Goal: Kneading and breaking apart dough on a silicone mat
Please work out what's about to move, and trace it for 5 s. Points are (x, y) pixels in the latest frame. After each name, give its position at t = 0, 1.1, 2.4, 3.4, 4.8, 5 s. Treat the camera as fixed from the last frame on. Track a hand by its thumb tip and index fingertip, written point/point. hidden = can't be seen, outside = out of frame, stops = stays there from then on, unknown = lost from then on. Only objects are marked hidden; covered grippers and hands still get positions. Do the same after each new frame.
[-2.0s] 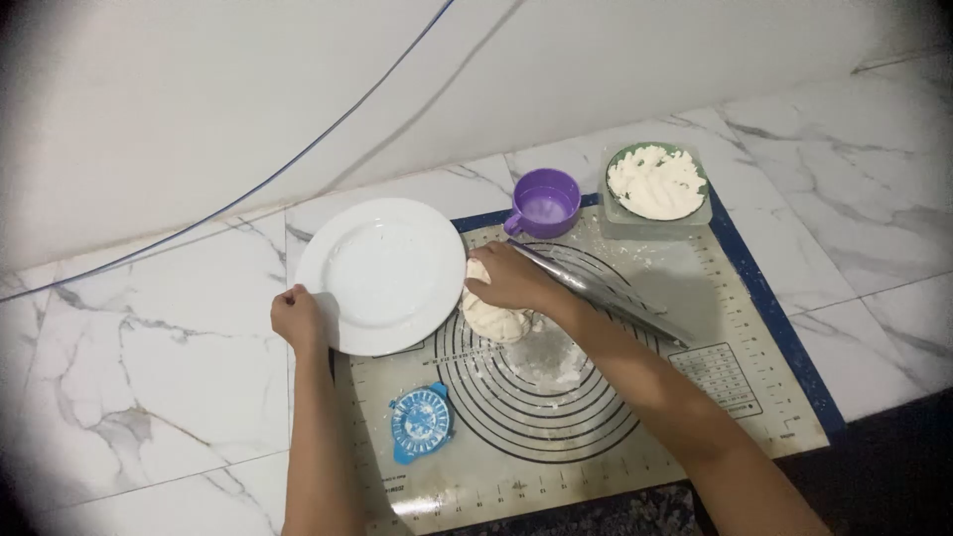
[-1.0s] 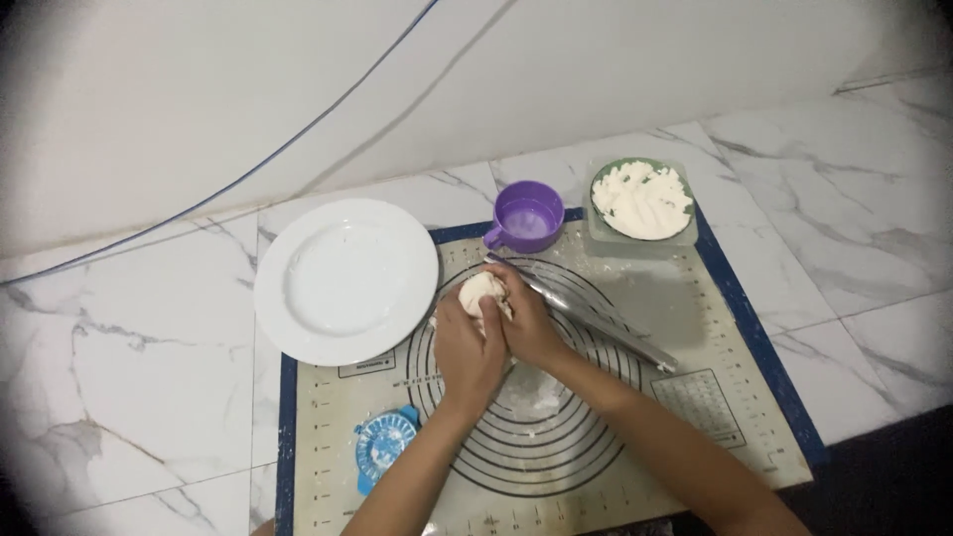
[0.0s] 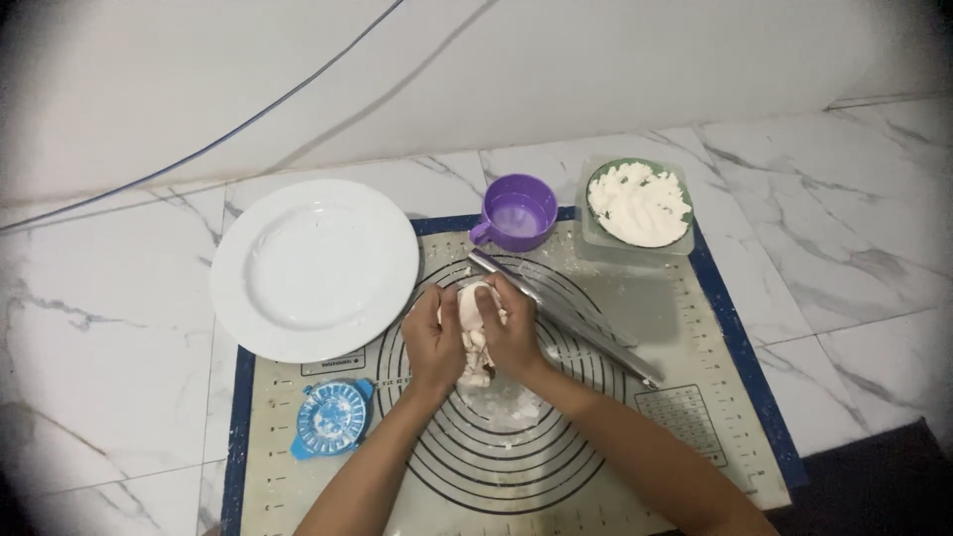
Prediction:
white dough: (475, 317) (479, 324) (465, 353) (445, 354) (457, 323) (457, 324)
left hand: (451, 288)/(455, 319) (439, 326)/(462, 332) (452, 352)/(423, 298) (451, 350)/(415, 290) (479, 301)/(453, 278) (469, 296)/(451, 284)
right hand: (479, 288)/(473, 303) (502, 281)/(491, 306) (477, 360)/(463, 306) (468, 368)/(443, 316) (474, 325)/(478, 300) (469, 331)/(478, 303)

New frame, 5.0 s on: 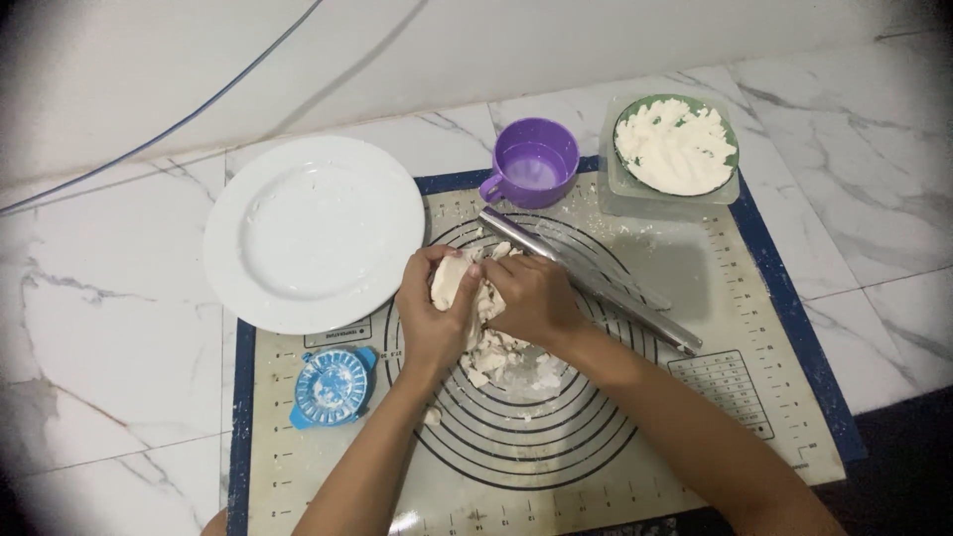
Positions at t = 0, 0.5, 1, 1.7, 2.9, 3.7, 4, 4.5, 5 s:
white dough: (468, 298) (471, 305) (489, 296) (496, 318) (497, 321) (491, 323) stops
left hand: (480, 265)/(459, 254) (460, 266)/(452, 263) (458, 265)/(448, 246) (490, 316)/(467, 240) (440, 266)/(453, 258) (524, 342)/(513, 280) (514, 330)/(508, 277) (506, 314)/(500, 272) (498, 311)/(494, 272)
right hand: (481, 305)/(489, 274) (476, 314)/(483, 274) (509, 247)/(530, 241) (495, 281)/(474, 235) (494, 253)/(512, 288) (528, 350)/(528, 333) (537, 348)/(534, 328) (518, 341)/(526, 319) (513, 328)/(519, 322)

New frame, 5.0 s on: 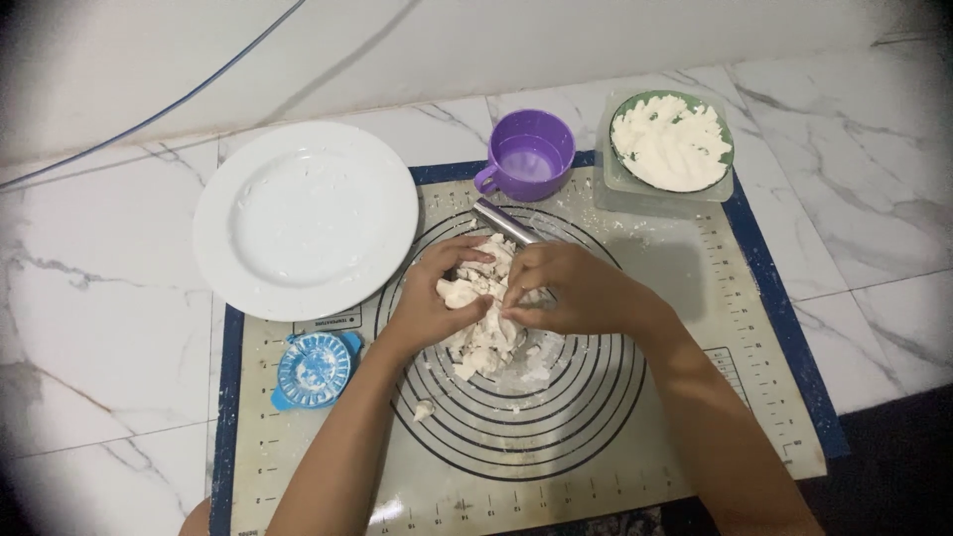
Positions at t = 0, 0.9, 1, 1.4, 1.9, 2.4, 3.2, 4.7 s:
left hand: (493, 301)/(490, 262) (495, 304)/(494, 265) (496, 305)/(493, 266) (492, 295)/(468, 237) (455, 253)/(454, 224) (433, 254)/(436, 235) (431, 247)/(447, 254) (478, 278)/(474, 248)
right hand: (507, 318)/(514, 312) (597, 199)/(610, 200) (603, 187)/(618, 199) (535, 239)/(536, 217) (458, 300)/(453, 246) (453, 279)/(448, 261) (463, 257)/(474, 279) (506, 340)/(503, 332)

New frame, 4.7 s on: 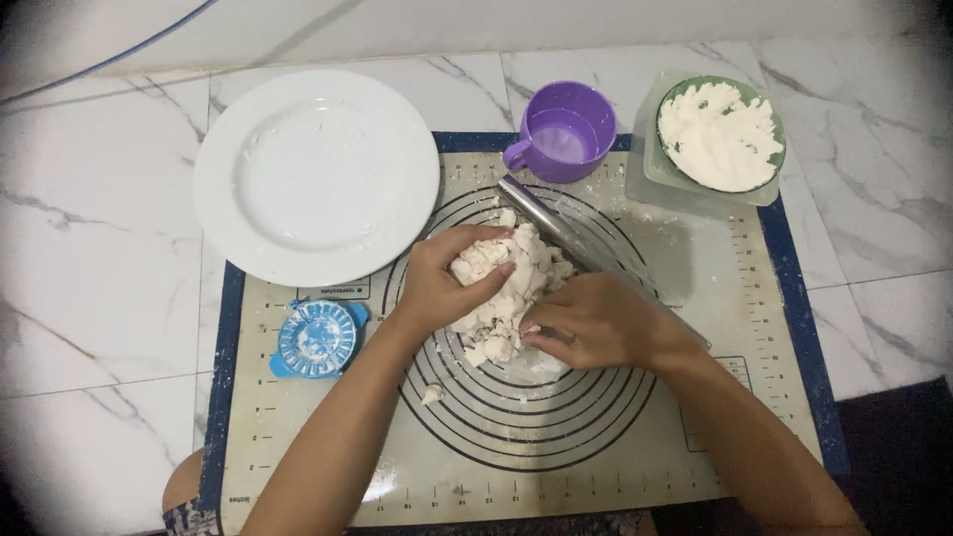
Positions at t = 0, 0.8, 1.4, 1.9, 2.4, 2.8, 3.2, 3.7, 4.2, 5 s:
white dough: (500, 286) (502, 285) (499, 286) (504, 291) (513, 301) (513, 301) (518, 303) (521, 289) (520, 287) (513, 283)
left hand: (510, 266)/(507, 234) (509, 265)/(504, 235) (508, 267)/(505, 237) (509, 269)/(506, 239) (511, 291)/(468, 205) (431, 388)/(499, 368) (510, 259)/(491, 217) (503, 269)/(502, 239) (501, 273)/(501, 242) (490, 253)/(500, 237)
right hand: (532, 334)/(530, 325) (533, 339)/(530, 333) (537, 309)/(537, 313) (554, 275)/(554, 273) (554, 265)/(556, 265) (593, 227)/(595, 231) (620, 207)/(620, 205) (622, 191)/(613, 180) (602, 214)/(598, 212) (492, 340)/(525, 326)

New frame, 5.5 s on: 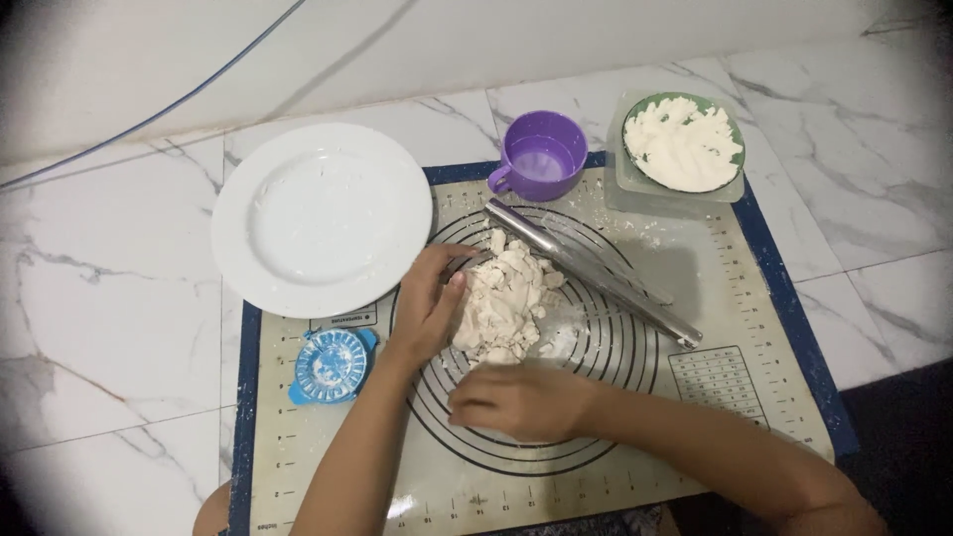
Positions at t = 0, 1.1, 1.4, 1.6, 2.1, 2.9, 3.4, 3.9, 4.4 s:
left hand: (460, 275)/(476, 253) (508, 326)/(508, 320) (497, 314)/(501, 315) (490, 304)/(490, 307) (486, 314)/(491, 291) (498, 322)/(501, 327) (504, 308)/(500, 309) (448, 262)/(443, 256) (468, 268)/(459, 238)
right hand: (474, 420)/(451, 417) (544, 276)/(528, 232) (545, 277)/(532, 228) (547, 277)/(533, 229) (563, 256)/(541, 223) (551, 265)/(537, 224) (544, 262)/(543, 225) (573, 241)/(555, 211) (524, 279)/(517, 237)

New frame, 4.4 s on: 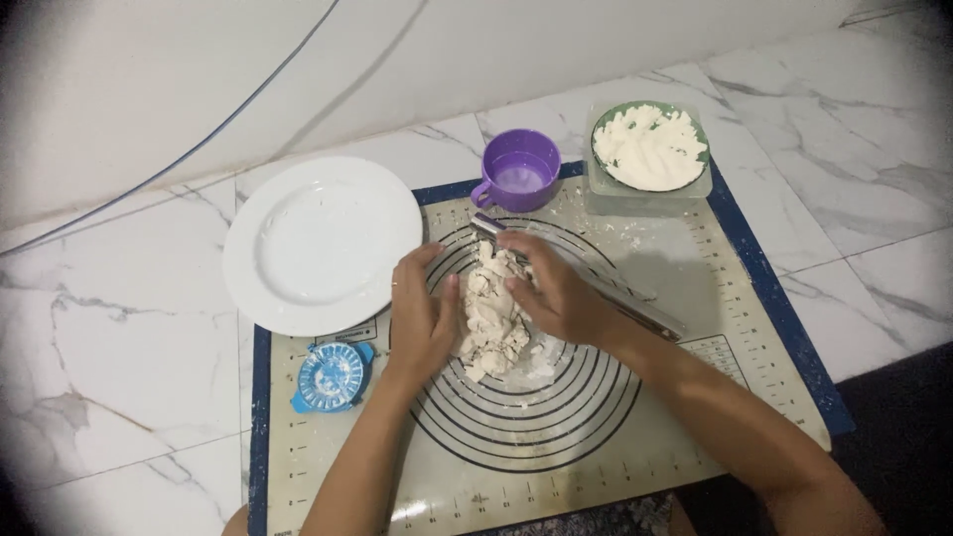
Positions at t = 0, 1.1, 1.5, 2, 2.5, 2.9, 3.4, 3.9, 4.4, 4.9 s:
left hand: (454, 276)/(444, 249) (465, 282)/(463, 267) (479, 273)/(479, 282) (459, 269)/(473, 280) (462, 267)/(470, 278) stops
right hand: (509, 283)/(499, 244) (479, 303)/(485, 264) (486, 271)/(495, 293) (487, 260)/(501, 294) stops

